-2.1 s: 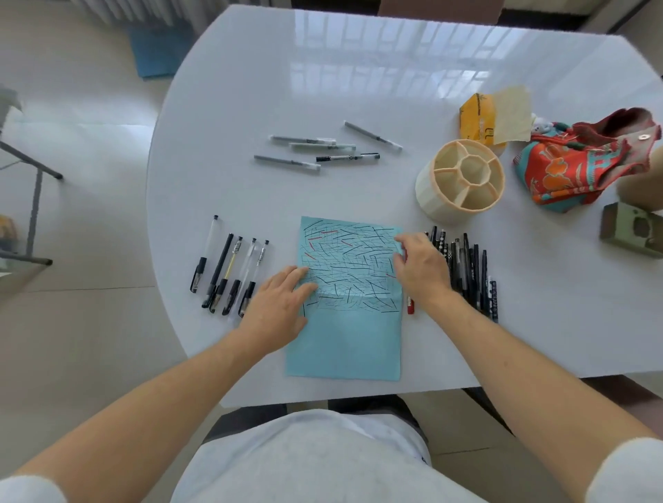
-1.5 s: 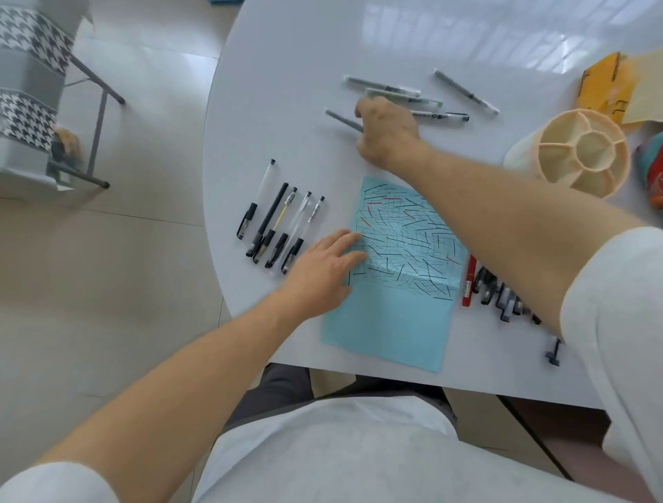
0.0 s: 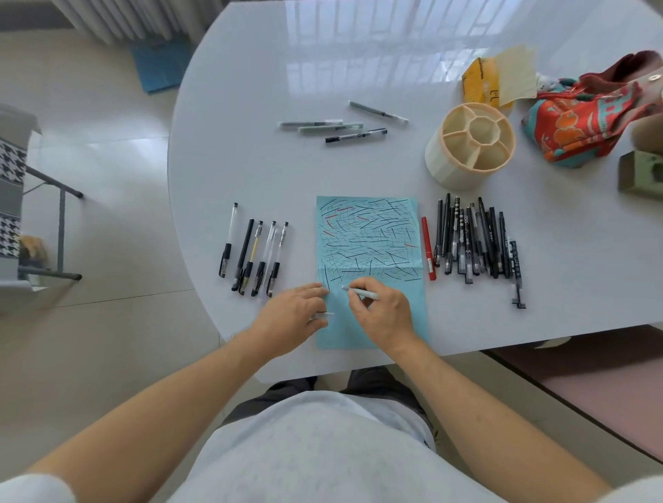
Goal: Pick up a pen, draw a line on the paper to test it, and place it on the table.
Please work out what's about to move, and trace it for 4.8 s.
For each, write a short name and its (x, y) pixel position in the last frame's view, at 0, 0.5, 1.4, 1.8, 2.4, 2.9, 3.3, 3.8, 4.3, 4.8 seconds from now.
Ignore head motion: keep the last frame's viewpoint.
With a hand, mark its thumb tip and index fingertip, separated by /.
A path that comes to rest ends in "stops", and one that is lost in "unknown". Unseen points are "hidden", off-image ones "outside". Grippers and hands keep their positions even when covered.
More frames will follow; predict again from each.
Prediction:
gray pen: (364, 294) (387, 294) (392, 266) (388, 272) (418, 229) (429, 233) stops
black and white pen: (356, 135) (356, 135) (356, 135) (356, 135) (356, 135) (356, 135) (355, 158) (394, 252) (428, 275) (380, 287)
left hand: (327, 318)/(322, 313) (330, 306)/(326, 298) (355, 282)/(348, 282) (356, 288)/(348, 292) (333, 291)/(334, 254) (326, 292)/(329, 256) (325, 290)/(329, 255) (360, 269)/(361, 266) (325, 299)/(317, 304) (340, 306)/(335, 307)
right hand: (350, 292)/(350, 291) (374, 295)/(375, 294) (382, 267)/(381, 271) (373, 276)/(371, 279) (415, 247)/(417, 233) (397, 167)/(387, 151) (368, 161)/(361, 150) (379, 260)/(375, 260) (415, 274)/(407, 276) (373, 289)/(369, 285)

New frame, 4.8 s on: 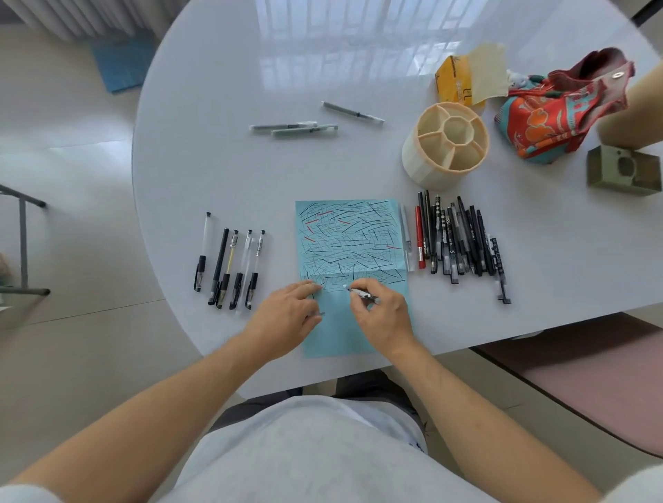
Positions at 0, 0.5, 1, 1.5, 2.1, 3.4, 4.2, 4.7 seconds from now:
black and white pen: (362, 294) (384, 297) (373, 296) (422, 237) (414, 237) stops
gray pen: (353, 112) (353, 112) (353, 112) (353, 112) (353, 112) (394, 289) stops
left hand: (322, 315)/(317, 315) (329, 309)/(326, 308) (337, 306)/(332, 313) (319, 303)/(322, 266) (310, 303)/(320, 270) (345, 298)/(339, 304) (331, 309)/(328, 307) (345, 301)/(340, 297)
right hand: (354, 295)/(351, 292) (370, 299)/(371, 298) (361, 298)/(358, 300) (415, 232)/(419, 228) (370, 145)/(370, 135) (385, 284)/(379, 295) (379, 296)/(373, 293) (382, 292)/(383, 294)

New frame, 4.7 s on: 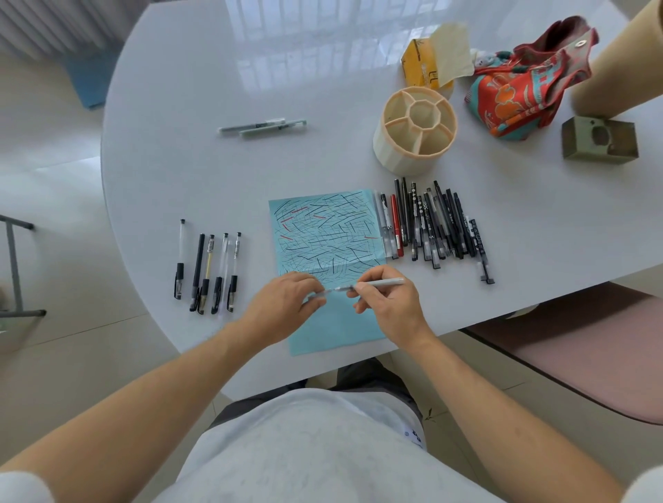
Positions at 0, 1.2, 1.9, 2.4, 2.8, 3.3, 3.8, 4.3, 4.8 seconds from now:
gray pen: (371, 284) (365, 255) (385, 219) stops
pale green pen: (273, 129) (273, 129) (273, 129) (273, 131) (328, 170) (372, 272) (411, 277) (403, 272) (399, 280)
left hand: (324, 296)/(320, 291) (339, 281)/(333, 282) (299, 298)/(302, 270) (293, 293)/(302, 267) (307, 267)/(302, 245) (334, 287)/(323, 294) (335, 311)/(329, 310) (329, 312)/(322, 311) (335, 302)/(328, 301)
right hand: (359, 283)/(360, 285) (355, 254)/(351, 261) (382, 192)/(382, 186) (301, 130)/(290, 127) (320, 195)/(317, 195) (352, 272)/(349, 280) (394, 276)/(387, 276) (385, 270)/(383, 270) (384, 281)/(381, 284)

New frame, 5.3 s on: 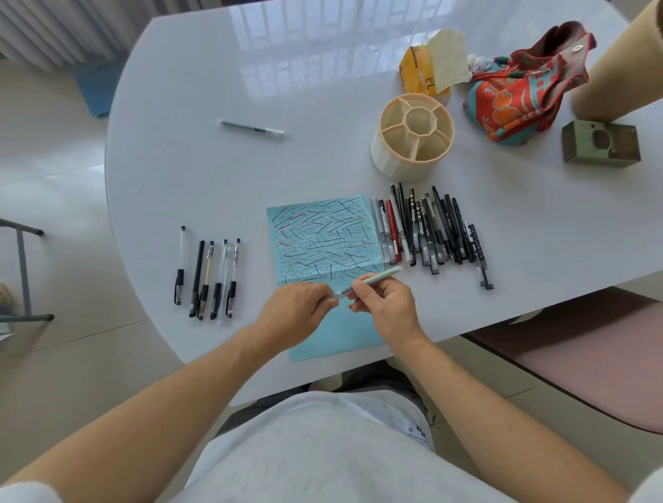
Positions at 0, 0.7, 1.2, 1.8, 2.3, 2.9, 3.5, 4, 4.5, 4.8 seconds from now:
pale green pen: (369, 281) (402, 228) hidden hidden (409, 216) stops
white pen: (252, 129) (252, 129) (252, 129) (291, 145) (354, 270) (431, 251) (350, 290) (350, 295) (351, 293) (345, 290)
left hand: (334, 298)/(325, 303) (309, 286)/(304, 264) (295, 294)/(302, 270) (287, 292)/(300, 272) (326, 287)/(326, 295) (295, 286)/(283, 297) (290, 307)/(287, 308) (289, 310)/(289, 310) (297, 304)/(295, 301) (307, 304)/(304, 304)
right hand: (356, 283)/(353, 286) (406, 221)/(409, 219) (301, 157)/(290, 146) (293, 159)/(296, 157) (340, 272)/(335, 277) (416, 246)/(405, 258) (337, 289)/(333, 288) (341, 297)/(336, 294) (339, 295)/(340, 296) (334, 290)/(332, 293)

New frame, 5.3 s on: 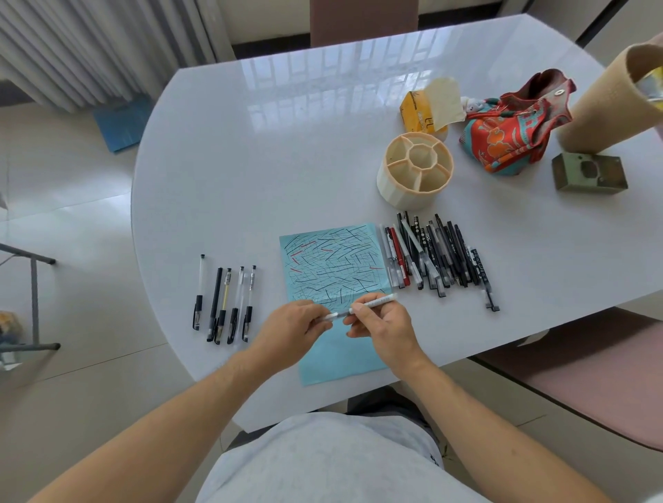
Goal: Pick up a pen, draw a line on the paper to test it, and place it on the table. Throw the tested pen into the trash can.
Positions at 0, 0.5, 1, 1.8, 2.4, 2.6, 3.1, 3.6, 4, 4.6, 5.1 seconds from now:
white pen: (363, 306) (363, 297) (360, 300) (435, 254) (431, 252) (431, 252) (431, 252) (431, 252) hidden hidden hidden
bunch of black-capped pens: (224, 302) (224, 302) (224, 302) (224, 302) (227, 297) (231, 296) (219, 315) outside outside outside outside
left hand: (329, 322)/(325, 324) (333, 316)/(325, 326) (340, 329)/(335, 342) (293, 321)/(294, 322) (251, 304)/(200, 280) (243, 309)/(215, 289) (215, 316)/(213, 315) outside outside outside outside
right hand: (355, 306)/(353, 309) (357, 295)/(355, 303) (354, 300)/(353, 311) (433, 246)/(435, 243) (386, 301)/(380, 293) (376, 336)/(369, 327) (359, 343)/(352, 340) (322, 398)/(315, 403) (236, 450)/(231, 459) (74, 488)/(75, 493) outside

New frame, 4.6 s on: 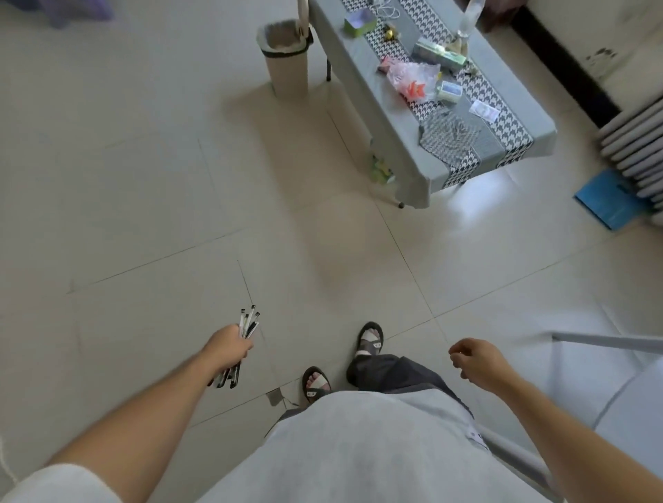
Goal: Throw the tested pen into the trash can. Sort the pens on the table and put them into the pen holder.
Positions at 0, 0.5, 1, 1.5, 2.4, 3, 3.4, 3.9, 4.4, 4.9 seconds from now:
bunch of black-capped pens: (236, 347) (242, 279) (220, 211) (211, 112) (230, 32) (271, 31) (281, 41) (281, 41) (281, 41) hidden
left hand: (246, 345)/(245, 347) (255, 262)/(254, 265) (226, 185)/(225, 187) (217, 77)/(216, 80) outside outside outside outside outside outside
right hand: (459, 359)/(454, 359) (421, 238)/(418, 242) (377, 148)/(373, 152) (362, 93)/(359, 95) outside outside outside outside (312, 6)/(309, 8) (262, 66)/(260, 61)

